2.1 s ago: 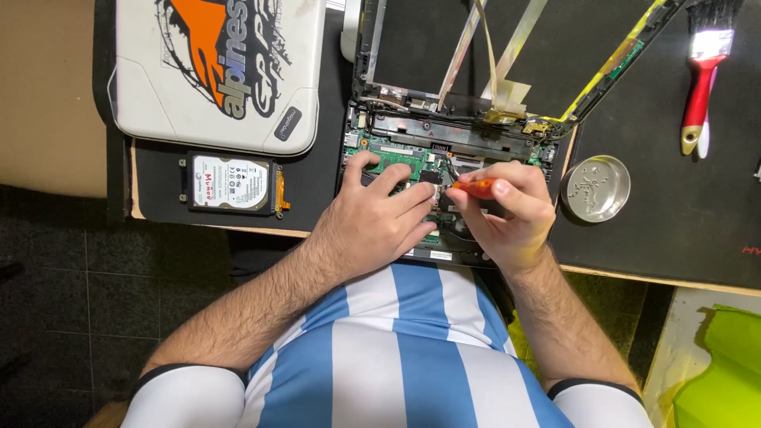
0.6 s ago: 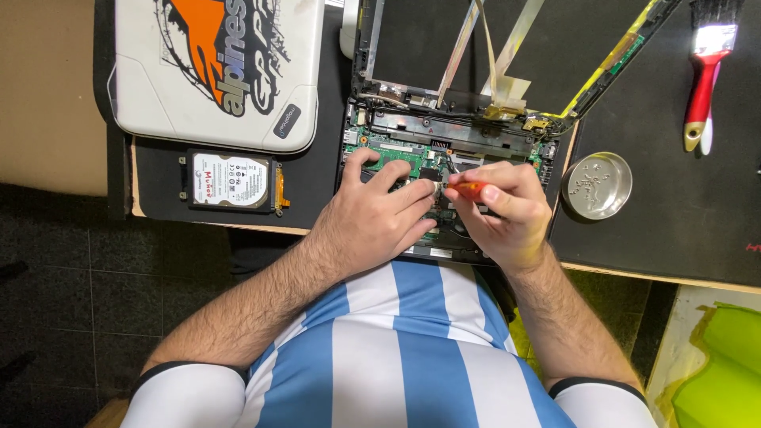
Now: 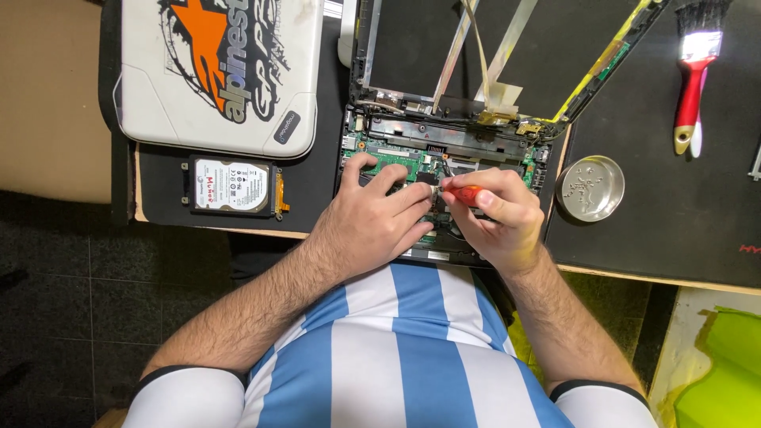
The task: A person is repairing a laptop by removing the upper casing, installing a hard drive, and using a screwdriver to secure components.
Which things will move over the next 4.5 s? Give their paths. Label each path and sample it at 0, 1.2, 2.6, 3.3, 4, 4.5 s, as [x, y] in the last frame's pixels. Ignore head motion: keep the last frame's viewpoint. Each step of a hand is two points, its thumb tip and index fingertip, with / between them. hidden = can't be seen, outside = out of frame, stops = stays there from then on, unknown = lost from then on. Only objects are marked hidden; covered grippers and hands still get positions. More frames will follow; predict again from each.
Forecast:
orange-handled screwdriver: [467, 195] [458, 184] [454, 190] [453, 193] [460, 204] [454, 203]
left hand: [431, 219]/[422, 205] [429, 219]/[422, 203] [437, 227]/[433, 196] stops
right hand: [448, 191]/[472, 189] [451, 168]/[449, 166] [456, 185]/[453, 180] [453, 187]/[451, 184] [459, 200]/[458, 196] [455, 199]/[447, 188]

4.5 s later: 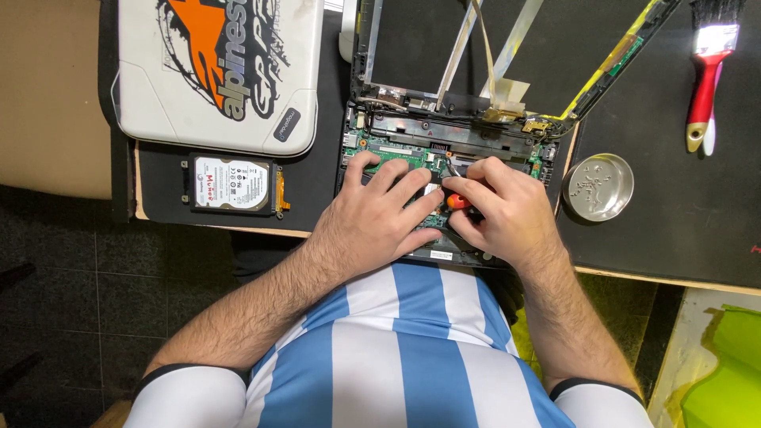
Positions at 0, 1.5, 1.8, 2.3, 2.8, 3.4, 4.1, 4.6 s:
orange-handled screwdriver: [458, 202] [553, 205] [561, 194] [555, 196] stops
laptop hard drive: [232, 184] [232, 184] [232, 184] [232, 184] [232, 184] [232, 184] [240, 186] [268, 189]
left hand: [439, 230]/[435, 195] [373, 243]/[339, 239] [370, 249]/[335, 239] [376, 250]/[336, 238] [374, 255]/[334, 236] [360, 251]/[328, 250] [262, 212]/[230, 202] [283, 209]/[280, 203]
right hand: [459, 198]/[451, 187] [545, 210]/[562, 209] [553, 195]/[569, 196] [556, 210]/[561, 200] [507, 263]/[528, 267] [512, 261]/[520, 268] [514, 288]/[525, 289] [502, 256]/[492, 260]

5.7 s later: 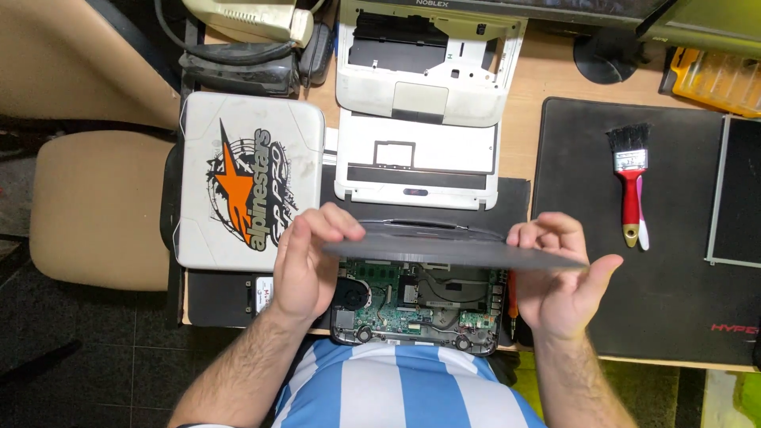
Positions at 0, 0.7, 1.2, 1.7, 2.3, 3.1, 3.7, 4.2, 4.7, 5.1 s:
white laptop upper casing with touchpad: [428, 65] [432, 67] [435, 96] [444, 120] [420, 338] outside [433, 374] [428, 366] [420, 369] [417, 364]
left hand: [292, 217]/[335, 241] [375, 116]/[341, 92] [346, 149]/[324, 114] [323, 155]/[326, 140] [256, 260]/[259, 275] [320, 357]/[326, 358] [314, 270]/[326, 229] [322, 218]/[344, 234] [324, 219]/[343, 237] [331, 182]/[342, 219]
right hand: [622, 263]/[545, 215] [506, 101]/[528, 83] [514, 144]/[524, 105] [526, 166]/[539, 141] [614, 240]/[622, 272] [472, 403]/[467, 364] [463, 365]/[456, 346] [452, 368]/[456, 352] [457, 364]/[457, 346] [458, 361]/[455, 341]

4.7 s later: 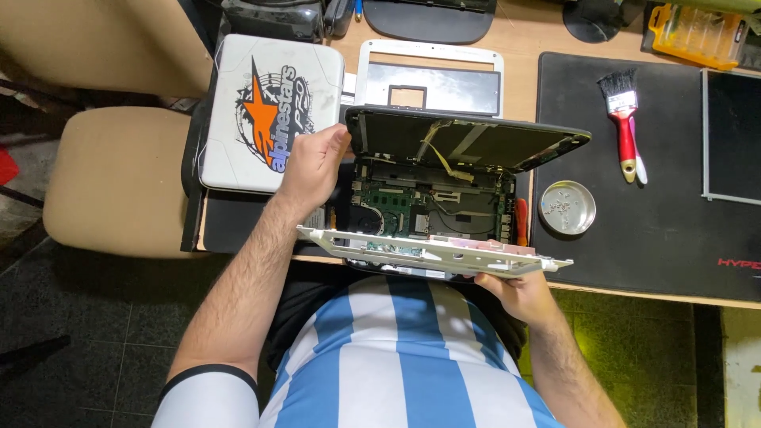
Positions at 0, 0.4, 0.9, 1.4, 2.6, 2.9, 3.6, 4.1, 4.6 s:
open disassembled laptop: [435, 188] [435, 183] [433, 173] stops
white laptop upper casing with touchpad: [434, 252] [431, 254] [443, 258] [474, 201] [497, 200] [554, 191] [551, 191] [452, 232] [434, 228]
left hand: [343, 127]/[357, 158] [352, 90]/[358, 138] [336, 108]/[343, 114] [357, 234]/[362, 221] [382, 232]/[401, 229] [421, 245]/[428, 248] [423, 242]/[428, 249] [357, 242]/[356, 213] [334, 200]/[338, 187]
right hand: [468, 269]/[468, 256] [469, 271]/[465, 255] [476, 277]/[467, 254] [517, 258]/[522, 221] [491, 280]/[506, 244] [534, 266]/[568, 241] [533, 267]/[562, 244] [453, 299]/[463, 273] [435, 292]/[441, 269]

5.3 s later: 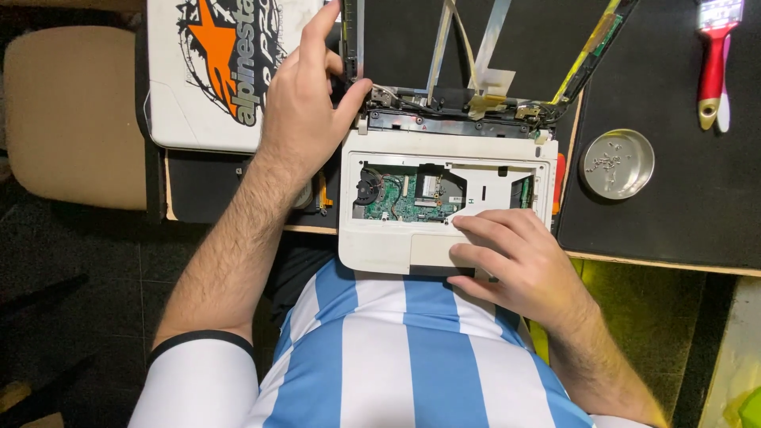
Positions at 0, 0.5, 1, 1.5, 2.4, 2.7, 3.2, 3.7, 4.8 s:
white laptop upper casing with touchpad: [447, 202] [445, 193] [445, 183] [442, 185] stops
left hand: [364, 83]/[334, 8] [371, 80]/outside [365, 80]/[342, 18] [357, 111]/[343, 37] [364, 136]/[338, 31] [360, 130]/[336, 28] [355, 145]/[326, 34] [350, 137]/[339, 73] [348, 132]/[337, 68]
right hand: [446, 276]/[457, 252] [442, 264]/[454, 242] [440, 255]/[452, 236] [438, 253]/[451, 231] [442, 260]/[450, 227] [445, 257]/[450, 227] [491, 228]/[518, 176] [467, 254]/[467, 216] [463, 258]/[460, 221]

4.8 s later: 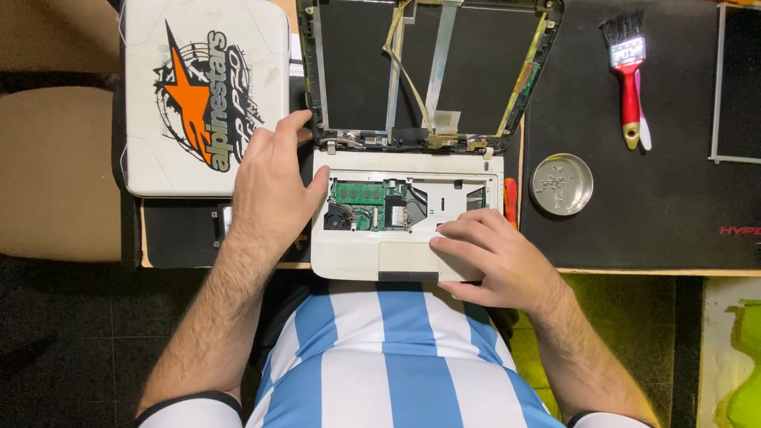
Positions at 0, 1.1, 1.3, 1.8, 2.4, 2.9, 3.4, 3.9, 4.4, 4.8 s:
open disassembled laptop: [410, 149] [410, 149] [410, 149] [410, 149] [410, 149] [410, 149] [408, 150] [404, 157] [401, 167] [419, 171]
white laptop upper casing with touchpad: [408, 215] [411, 212] [411, 213] [410, 214] [409, 215] [408, 213] [407, 214] [399, 225] [393, 243] [413, 245]
left hand: [320, 171]/[307, 115] [326, 170]/[304, 91] [328, 171]/[303, 91] [328, 171]/[303, 90] [324, 172]/[302, 94] [331, 170]/[303, 91] [324, 170]/[297, 86] [312, 180]/[296, 118] [294, 187]/[274, 128] [310, 208]/[308, 164]
right hand: [437, 280]/[430, 245] [440, 278]/[435, 246] [440, 278]/[434, 244] [439, 284]/[435, 247] [486, 222]/[492, 185] [497, 226]/[490, 180] [480, 274]/[495, 236] [483, 279]/[508, 233] [515, 226]/[489, 194] [537, 231]/[524, 201]

